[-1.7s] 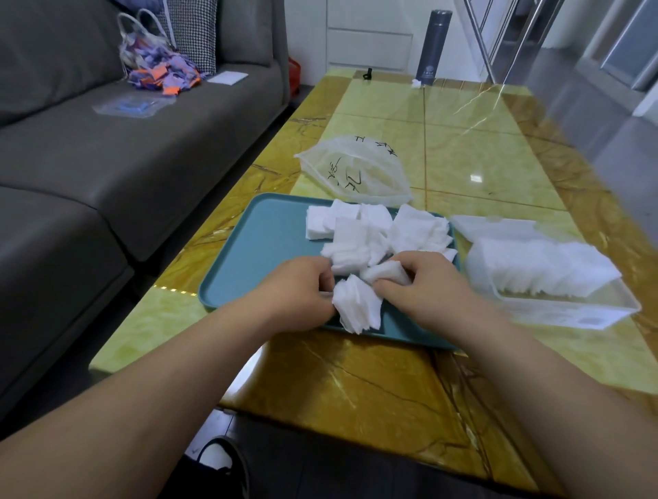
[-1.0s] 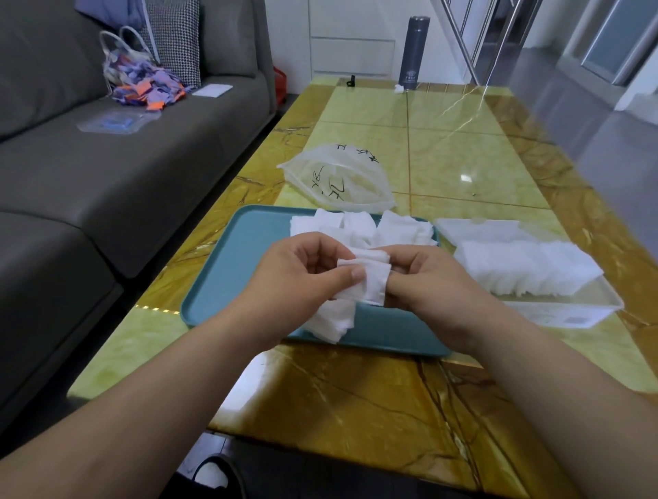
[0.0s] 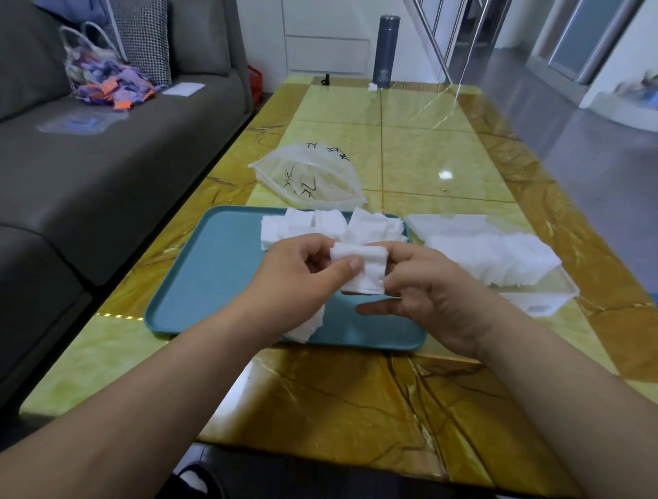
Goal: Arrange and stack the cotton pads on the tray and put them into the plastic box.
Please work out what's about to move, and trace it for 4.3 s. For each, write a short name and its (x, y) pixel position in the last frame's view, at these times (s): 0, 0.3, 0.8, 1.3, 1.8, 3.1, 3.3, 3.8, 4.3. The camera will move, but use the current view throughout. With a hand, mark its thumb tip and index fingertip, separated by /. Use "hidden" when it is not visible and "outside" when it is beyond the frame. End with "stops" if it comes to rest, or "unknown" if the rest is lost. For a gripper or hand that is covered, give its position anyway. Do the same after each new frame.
stack of white cotton pads: (360, 268) (354, 270) (343, 270) (357, 272) (355, 272) (360, 264) (338, 261) (345, 273) (367, 287)
small stack of white cotton pads: (306, 325) (306, 325) (305, 303) (324, 301) (320, 308) (327, 315) stops
left hand: (357, 261)/(349, 258) (345, 270)/(337, 263) (313, 317)/(305, 292) (329, 294)/(317, 296) (305, 271)/(315, 268) (308, 260)/(312, 254) (319, 263)/(330, 251) (339, 278)/(332, 271) (361, 295)/(357, 287)
right hand: (380, 287)/(349, 262) (367, 280)/(347, 263) (354, 277)/(339, 265) (366, 273)/(353, 265) (364, 276)/(351, 264) (366, 266)/(356, 258) (356, 262)/(347, 253) (359, 283)/(341, 265) (384, 292)/(374, 271)

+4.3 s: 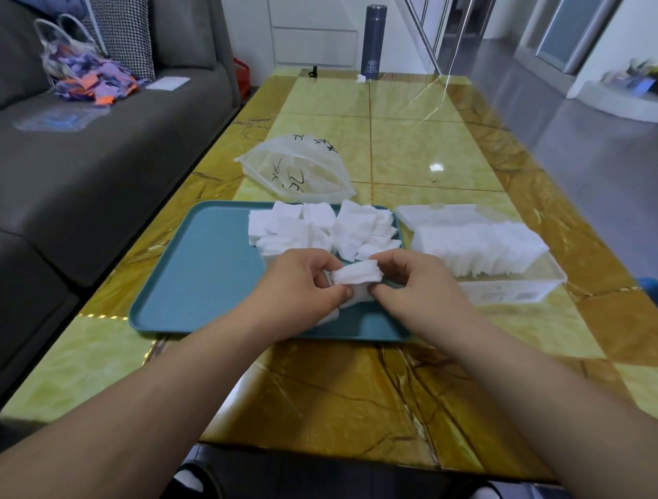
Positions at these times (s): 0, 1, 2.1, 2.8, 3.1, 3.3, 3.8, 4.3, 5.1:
stack of white cotton pads: (356, 279) (354, 276) (340, 287) (361, 254) (435, 245) (494, 226) (459, 255) (451, 259) (437, 266)
small stack of white cotton pads: (329, 315) (309, 302) hidden hidden hidden hidden hidden hidden hidden
left hand: (350, 287)/(346, 279) (315, 312)/(304, 300) (344, 308)/(325, 258) (352, 265)/(351, 253) (423, 252)/(426, 242) (448, 240)/(435, 226) (443, 260)/(418, 233) (432, 263)/(419, 246) (273, 267)/(280, 237)
right hand: (374, 284)/(363, 263) (358, 280)/(361, 271) (341, 311)/(344, 284) (375, 262)/(369, 237) (438, 255)/(438, 247) (498, 229)/(506, 239) (446, 268)/(485, 264) (444, 276)/(464, 282) (343, 247)/(345, 220)

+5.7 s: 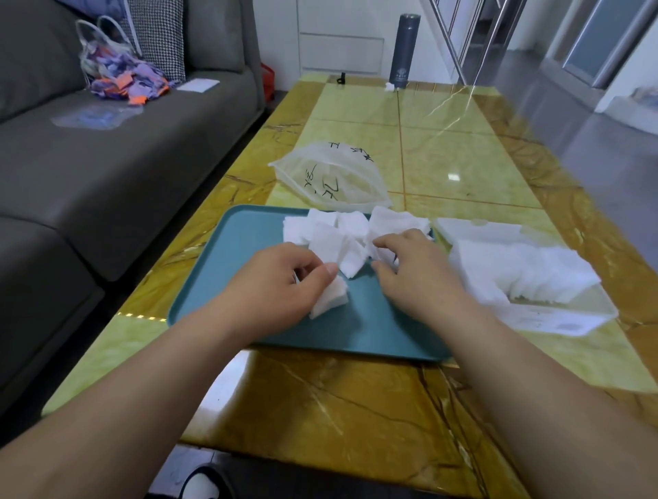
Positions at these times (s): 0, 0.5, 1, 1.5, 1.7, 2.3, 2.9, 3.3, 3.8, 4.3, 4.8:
stack of white cotton pads: (327, 243) (318, 230) (342, 234) (379, 269) (379, 257) (378, 264) (368, 288) (375, 282) (397, 291) (393, 297) (401, 264)
small stack of white cotton pads: (328, 293) (307, 281) (311, 290) (333, 271) (320, 268) (354, 274) hidden hidden hidden hidden hidden
thick stack of white cotton pads: (383, 254) (342, 323) (342, 323) (342, 323) (342, 323) (342, 323) (342, 323) (342, 323) (349, 320) stops
left hand: (334, 265)/(323, 280) (286, 253)/(299, 246) (327, 295)/(319, 282) (345, 289)/(349, 254) (326, 275)/(333, 243) (359, 260)/(355, 257) (363, 290)/(356, 273) (375, 283)/(363, 278) (365, 346)/(357, 304) (348, 301)/(347, 309) (340, 255)/(356, 258)
right hand: (376, 259)/(373, 240) (318, 244)/(326, 219) (349, 235)/(354, 244) (375, 263)/(376, 255) (376, 250)/(373, 243) (381, 255)/(383, 251) (386, 276)/(358, 269) (377, 295)/(374, 267) (395, 296)/(388, 271) (387, 299)/(385, 294) (389, 272)/(393, 259)

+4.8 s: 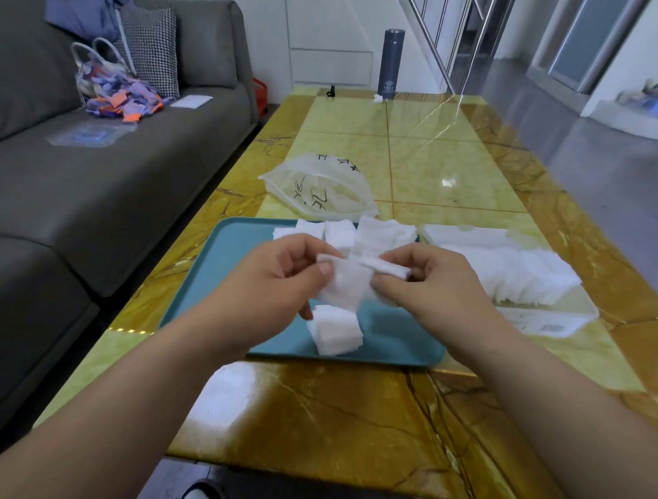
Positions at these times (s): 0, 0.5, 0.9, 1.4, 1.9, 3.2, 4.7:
stack of white cotton pads: (383, 272) (359, 283) (356, 284) (368, 287) (373, 277) (360, 287) (371, 296)
left hand: (324, 265)/(340, 267) (342, 275)/(343, 275) (343, 266)/(337, 272) (361, 291)/(360, 287) (352, 294)/(347, 264) (345, 292)/(359, 280) (371, 307)/(367, 301)
right hand: (374, 279)/(377, 267) (369, 283)/(353, 268) (363, 293)/(348, 274) (381, 291)/(364, 273) (378, 281)/(384, 268) (373, 300)/(362, 285) (379, 292)/(372, 254)

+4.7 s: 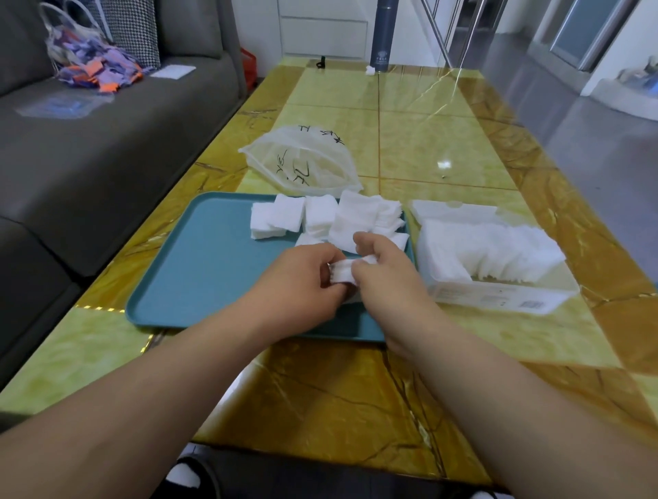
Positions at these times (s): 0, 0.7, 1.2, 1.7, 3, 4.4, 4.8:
stack of white cotton pads: (350, 273) (347, 272) (349, 273) (343, 278) (363, 264) (363, 247) (478, 239)
thick stack of white cotton pads: hidden (291, 307) (335, 292) (333, 289) (322, 298) hidden hidden
left hand: (348, 283)/(345, 278) (300, 309)/(299, 280) (342, 291)/(335, 281) (340, 283)/(324, 289) (334, 301)/(331, 292) (375, 270)/(360, 254) (471, 248)/(467, 239)
right hand: (358, 268)/(352, 229) (351, 281)/(349, 241) (343, 284)/(348, 257) (350, 285)/(348, 258) (365, 275)/(359, 251) (376, 262)/(375, 221) (485, 247)/(473, 242)

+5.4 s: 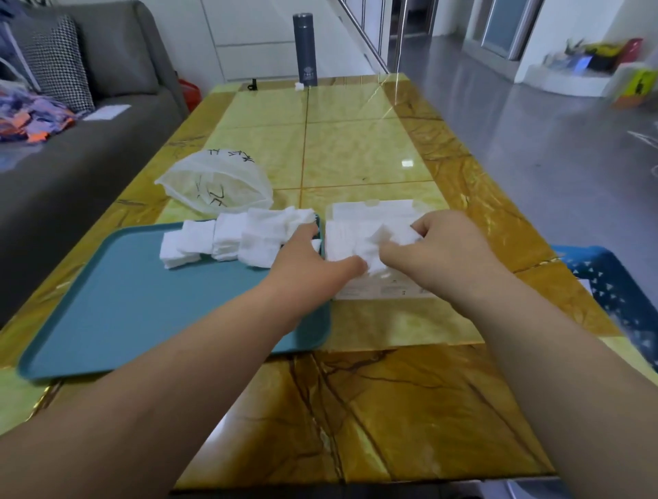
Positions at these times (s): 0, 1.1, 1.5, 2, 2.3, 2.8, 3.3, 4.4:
loose bunch of white cotton pads: (273, 233) (273, 233) (265, 234) (254, 263) (254, 267) (259, 263) (242, 265) (251, 266)
pile of white cotton pads: (185, 243) (185, 243) (178, 246) (168, 250) (138, 258) stops
left hand: (367, 256)/(330, 227) (288, 266)/(282, 255) (224, 255)/(216, 215) (232, 286)/(237, 242) (216, 289)/(221, 256) (250, 271)/(250, 251) (236, 265)/(240, 263) (235, 274)/(235, 255)
right hand: (388, 247)/(424, 248) (297, 222)/(301, 197) (246, 238)/(280, 204) (247, 269)/(256, 253) (256, 265)/(261, 267) (271, 261)/(267, 260) (243, 251)/(233, 257) (263, 256)/(248, 262)

